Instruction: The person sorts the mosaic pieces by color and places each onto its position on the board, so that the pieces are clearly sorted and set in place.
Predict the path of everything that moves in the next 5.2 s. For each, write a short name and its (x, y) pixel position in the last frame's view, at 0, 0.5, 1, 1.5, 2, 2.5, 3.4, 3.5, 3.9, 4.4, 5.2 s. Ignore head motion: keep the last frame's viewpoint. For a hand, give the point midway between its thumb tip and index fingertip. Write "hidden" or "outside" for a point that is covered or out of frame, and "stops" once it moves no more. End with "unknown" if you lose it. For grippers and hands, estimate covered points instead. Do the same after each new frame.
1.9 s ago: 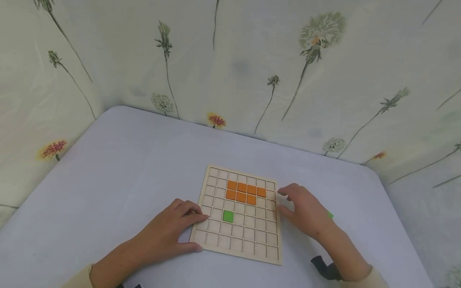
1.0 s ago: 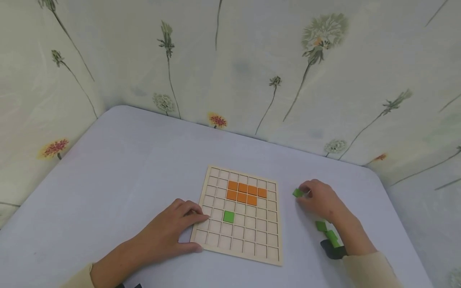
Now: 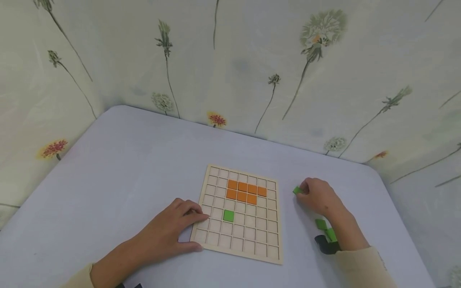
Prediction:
green square tile: (297, 190) (297, 191) (291, 192) (275, 198) (257, 208) (246, 215) (240, 217) (240, 218) (241, 218) stops
right hand: (307, 191) (305, 192) (298, 192) (283, 198) (266, 209) (255, 216) (252, 217) (251, 217) (251, 218) (255, 220) (279, 217)

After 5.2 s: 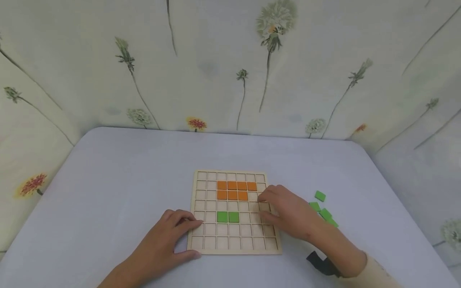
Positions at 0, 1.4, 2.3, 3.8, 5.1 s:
green square tile: (315, 206) (315, 206) (314, 205) (263, 210) (244, 215)
right hand: (268, 207) (318, 206) (320, 205) (272, 211) (254, 215)

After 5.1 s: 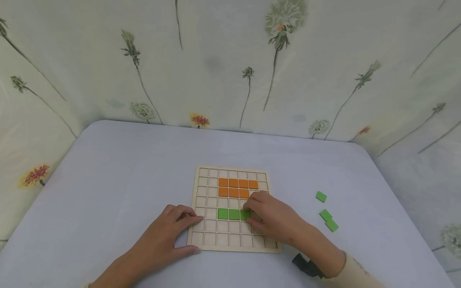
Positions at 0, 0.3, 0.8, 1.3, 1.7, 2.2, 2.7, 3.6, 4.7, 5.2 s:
green square tile: (332, 226) (332, 226) (332, 226) (332, 226) (332, 226) (332, 224) (331, 224) (316, 220) (271, 220) (251, 222)
right hand: (255, 215) (262, 212) (287, 212) (314, 217) (328, 222) (337, 225) (340, 223) (324, 223) (281, 221) (262, 223)

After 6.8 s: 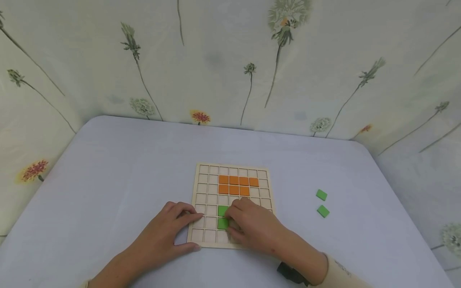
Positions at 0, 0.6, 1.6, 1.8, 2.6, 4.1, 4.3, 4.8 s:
green square tile: (323, 211) (323, 211) (323, 211) (323, 211) (324, 211) (316, 210) (306, 208) (272, 214)
right hand: (237, 221) (244, 218) (306, 208) (313, 207) (329, 211) (324, 211) (314, 210) (281, 214)

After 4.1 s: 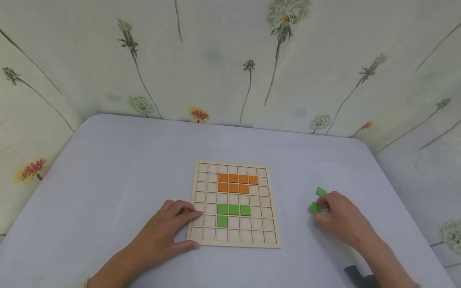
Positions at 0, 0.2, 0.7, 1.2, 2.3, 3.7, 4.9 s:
green square tile: (316, 208) (305, 206) (271, 212) (249, 215) (234, 220) stops
right hand: (324, 208) (313, 208) (281, 212) (259, 215) (245, 218) (277, 207) (325, 195)

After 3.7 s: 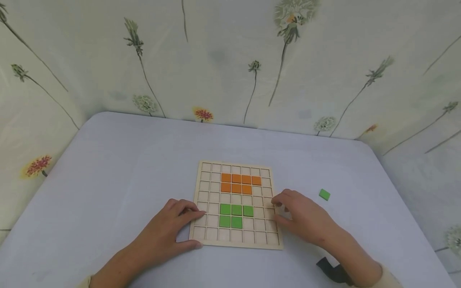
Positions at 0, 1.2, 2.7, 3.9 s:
green square tile: (325, 194) (325, 196) (310, 197) (252, 218)
right hand: (280, 209) (328, 197) (317, 198) (261, 219)

